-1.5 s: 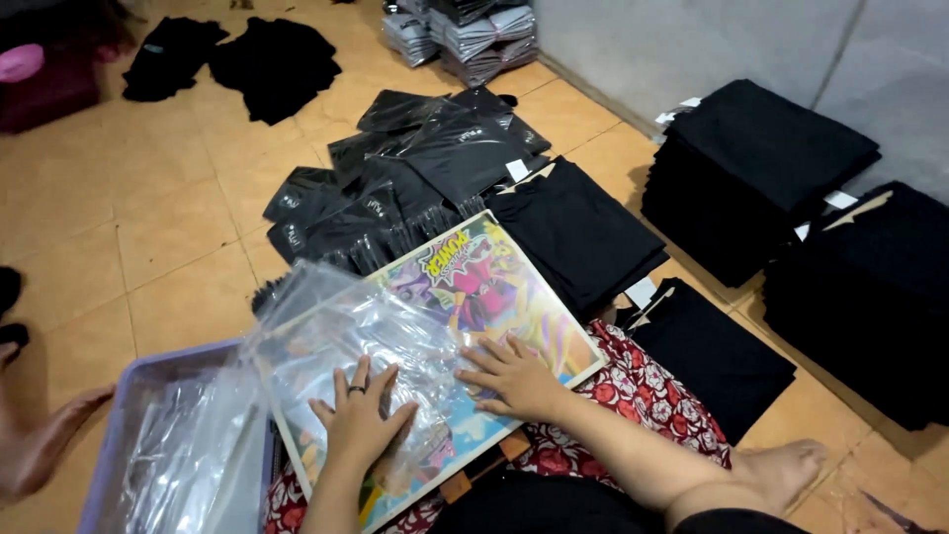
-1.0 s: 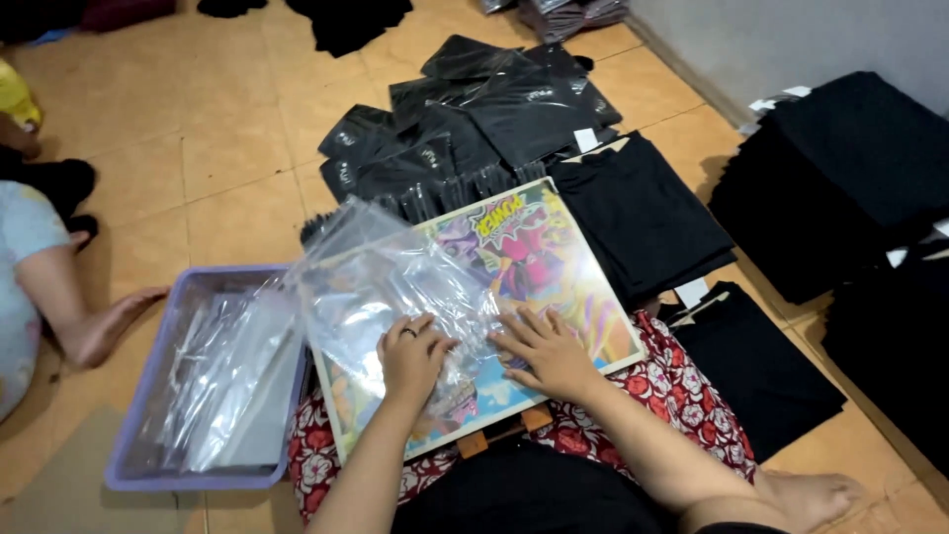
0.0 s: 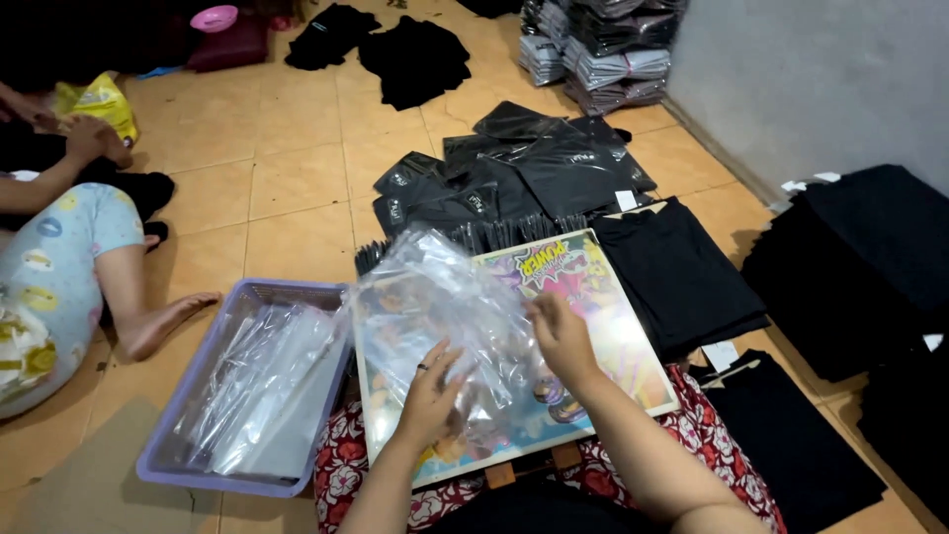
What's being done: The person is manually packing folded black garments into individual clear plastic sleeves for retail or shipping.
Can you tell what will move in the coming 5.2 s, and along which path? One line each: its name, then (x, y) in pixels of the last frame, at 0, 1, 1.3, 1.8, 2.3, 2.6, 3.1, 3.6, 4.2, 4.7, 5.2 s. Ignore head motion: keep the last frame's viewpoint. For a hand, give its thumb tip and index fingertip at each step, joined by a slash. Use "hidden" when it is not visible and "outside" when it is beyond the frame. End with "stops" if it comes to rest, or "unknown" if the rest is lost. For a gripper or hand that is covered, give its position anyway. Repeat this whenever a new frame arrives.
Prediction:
folded black garment: (676, 277) (676, 277) (676, 277) (676, 277) (676, 277) (675, 272) (678, 264) (637, 232) (519, 366) (519, 358) (516, 370)
stack of clear plastic sleeves: (448, 326) (445, 328) (456, 324) (402, 314) stops
left hand: (460, 373)/(462, 349) (379, 355)/(338, 322) (495, 385)/(476, 368) (483, 385)/(474, 344) (484, 383)/(475, 343) (483, 384)/(474, 343) (489, 396)/(481, 347) (476, 345)/(473, 316) (427, 356)/(403, 321) (509, 364)/(501, 325) (462, 342)/(470, 309)
right hand: (533, 311)/(531, 311) (494, 432)/(490, 384) (502, 414)/(498, 385) (536, 382)/(538, 365) (726, 321)/(727, 323) (732, 309)/(739, 322) (700, 291)/(697, 285) (674, 292)/(688, 276) (604, 365)/(630, 335) (551, 396)/(542, 358) (496, 325)/(490, 294)

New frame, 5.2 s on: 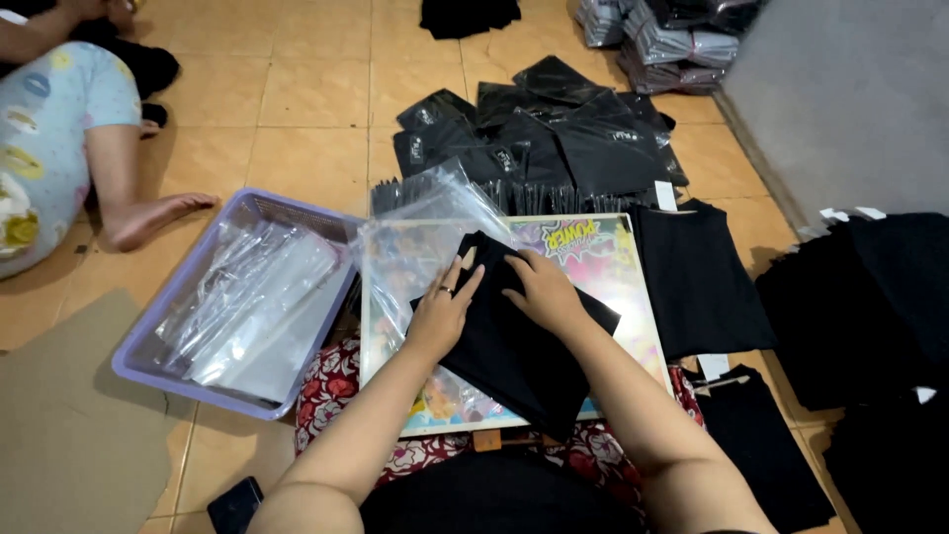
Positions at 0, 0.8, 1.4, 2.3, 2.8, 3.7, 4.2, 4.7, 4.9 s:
folded black garment: (516, 338) (507, 339) (521, 355) (585, 342) (579, 355) (674, 344) (655, 347) (615, 357) (609, 360)
left hand: (467, 300)/(482, 268) (441, 335)/(422, 312) (461, 304)/(416, 244) (567, 366)/(555, 298) (494, 322)/(514, 290) (496, 341)/(488, 298) (468, 322)/(453, 312) (463, 317)/(453, 305) (454, 307)/(450, 307)
right hand: (504, 290)/(504, 257) (508, 278)/(506, 244) (467, 319)/(478, 303) (609, 289)/(606, 260) (600, 298)/(594, 275) (682, 267)/(671, 270) (649, 279)/(636, 278) (614, 291)/(602, 286) (607, 291)/(592, 287)

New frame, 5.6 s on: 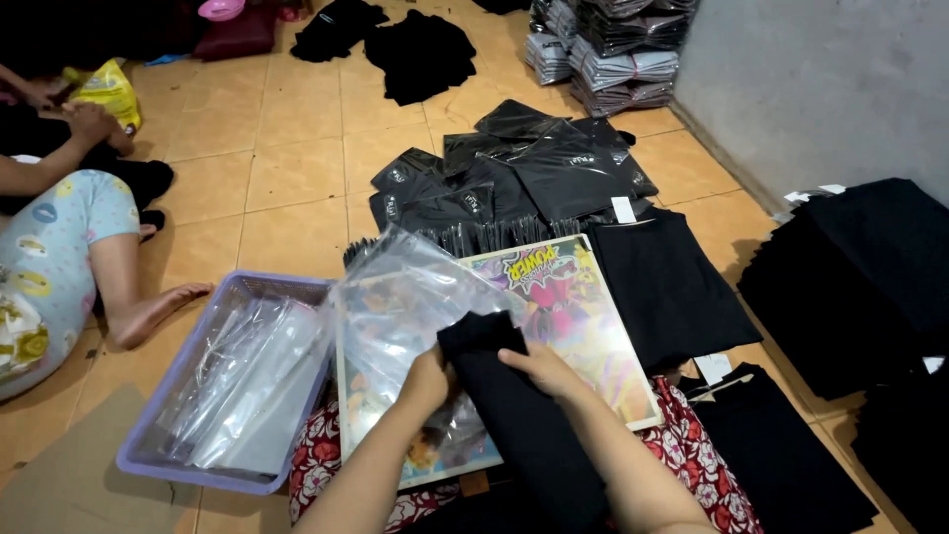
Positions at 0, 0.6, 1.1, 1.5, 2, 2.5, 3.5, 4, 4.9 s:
folded black garment: (522, 415) (520, 436) (503, 409) (507, 384) (501, 356) (482, 366) (487, 357) (480, 360) (476, 360)
clear plastic sleeve: (433, 338) (433, 322) (429, 321) (424, 327) (462, 319) (448, 335) (455, 324) stops
left hand: (455, 360)/(456, 357) (495, 344)/(488, 347) (504, 344)/(505, 324) (490, 365)/(477, 330) (464, 369)/(438, 326) (405, 352)/(397, 346) (397, 350)/(393, 353) (397, 350)/(394, 351) (408, 379)/(391, 361)
right hand: (501, 349)/(497, 348) (486, 368)/(481, 368) (497, 335)/(496, 331) (502, 326)/(503, 323) (477, 304)/(489, 315) (449, 329)/(434, 291) (418, 345)/(423, 333) (423, 367)/(414, 337) (538, 344)/(542, 336)

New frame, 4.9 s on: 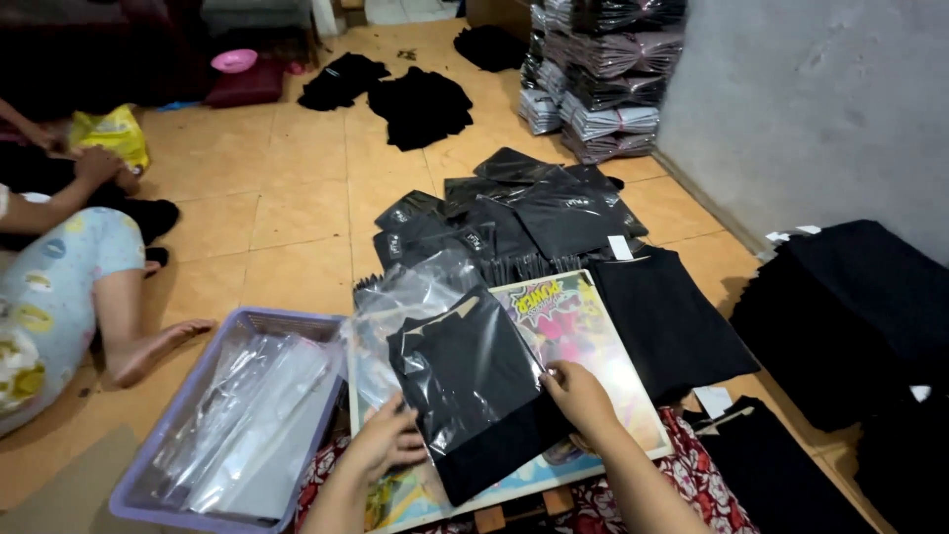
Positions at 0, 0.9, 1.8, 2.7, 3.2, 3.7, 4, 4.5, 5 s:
folded black garment: (480, 393) (470, 393) (457, 311) (486, 337) (469, 270) (440, 332) (437, 333) (463, 325) (448, 355)
clear plastic sleeve: (463, 359) (461, 356) (456, 310) (485, 342) (468, 271) (443, 339) (440, 340) (463, 328) (448, 359)
left hand: (416, 411)/(397, 394) (410, 443)/(403, 439) (317, 292)/(338, 302) (311, 359)/(330, 379) (326, 292)/(328, 325) (416, 432)/(419, 448) (423, 443)/(420, 460) (417, 447)/(426, 461) (411, 435)/(428, 455)
right hand: (542, 375)/(545, 368) (549, 405)/(557, 426) (577, 244)/(560, 253) (646, 276)/(616, 285) (585, 240)/(567, 247) (542, 384)/(540, 405) (509, 346)/(524, 353) (523, 302)/(536, 303) (477, 454)/(479, 446)

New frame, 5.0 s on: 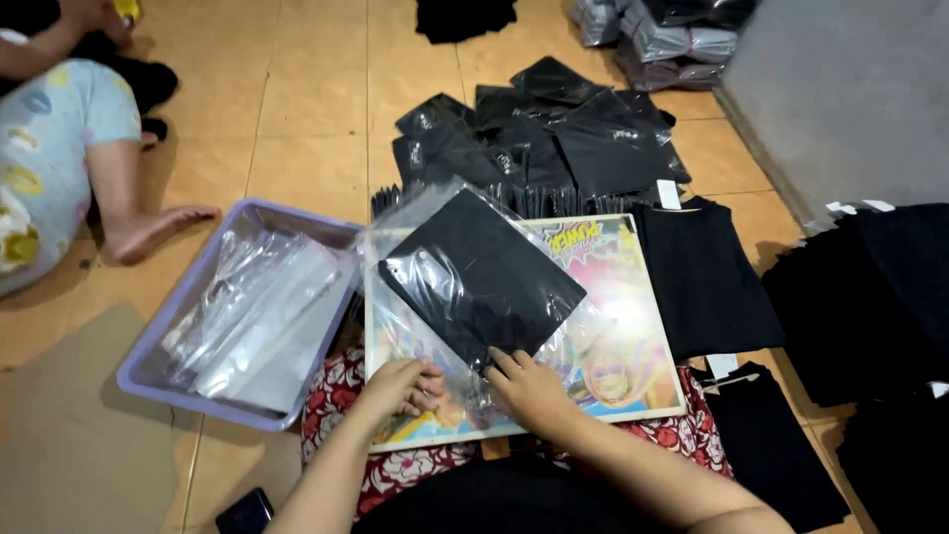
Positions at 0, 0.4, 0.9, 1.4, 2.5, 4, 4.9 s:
folded black garment: (480, 279) (480, 279) (480, 279) (480, 279) (459, 293) (469, 291) (469, 291)
clear plastic sleeve: (483, 283) (483, 283) (481, 287) (486, 289) (464, 297) stops
left hand: (426, 356)/(441, 376) (478, 376)/(478, 374) (564, 367)/(552, 357) (560, 360)/(553, 359) (433, 280)/(432, 251) (413, 287)/(410, 259) (412, 286)/(408, 259)
right hand: (491, 383)/(495, 376) (526, 396)/(516, 376) (627, 372)/(619, 372) (607, 375)/(597, 374) (470, 311)/(467, 291) (471, 297)/(470, 294) (470, 299)/(471, 296)

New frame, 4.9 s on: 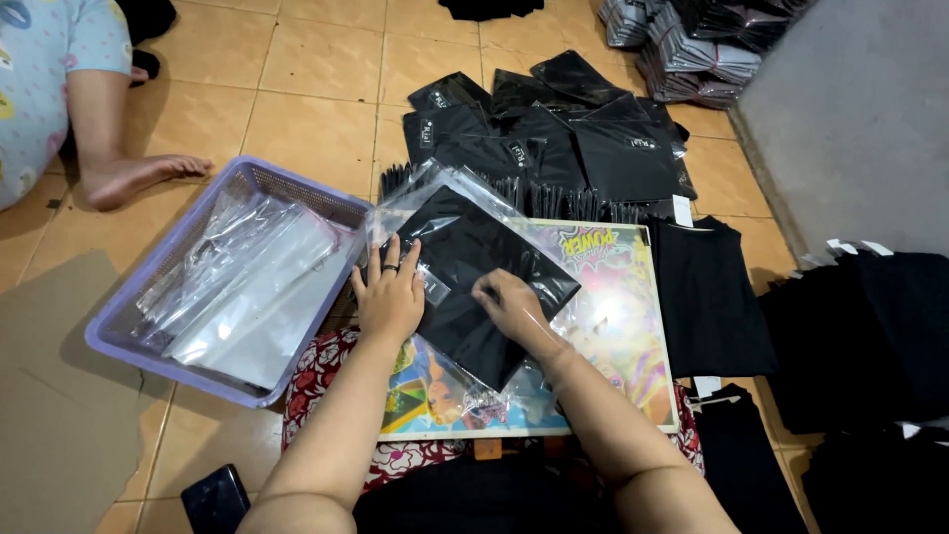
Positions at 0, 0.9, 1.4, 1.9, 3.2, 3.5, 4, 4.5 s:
folded black garment: (477, 285) (477, 284) (474, 285) (464, 289) (547, 437) (577, 385) (533, 368) (491, 255)
clear plastic sleeve: (480, 289) (480, 289) (477, 289) (469, 295) (563, 436) (592, 388) (540, 361) (496, 267)
left hand: (419, 273)/(417, 244) (417, 272)/(416, 242) (417, 272)/(416, 241) (537, 294)/(554, 272) (485, 276)/(488, 270) (484, 317)/(485, 310) (456, 228)/(461, 228) (433, 344)/(449, 336)
right hand: (476, 293)/(477, 290) (472, 295)/(474, 293) (530, 344)/(532, 336) (776, 533)/(807, 518) (739, 332)/(705, 341) (772, 353)/(739, 346) (704, 257)/(678, 255) (580, 321)/(558, 310)

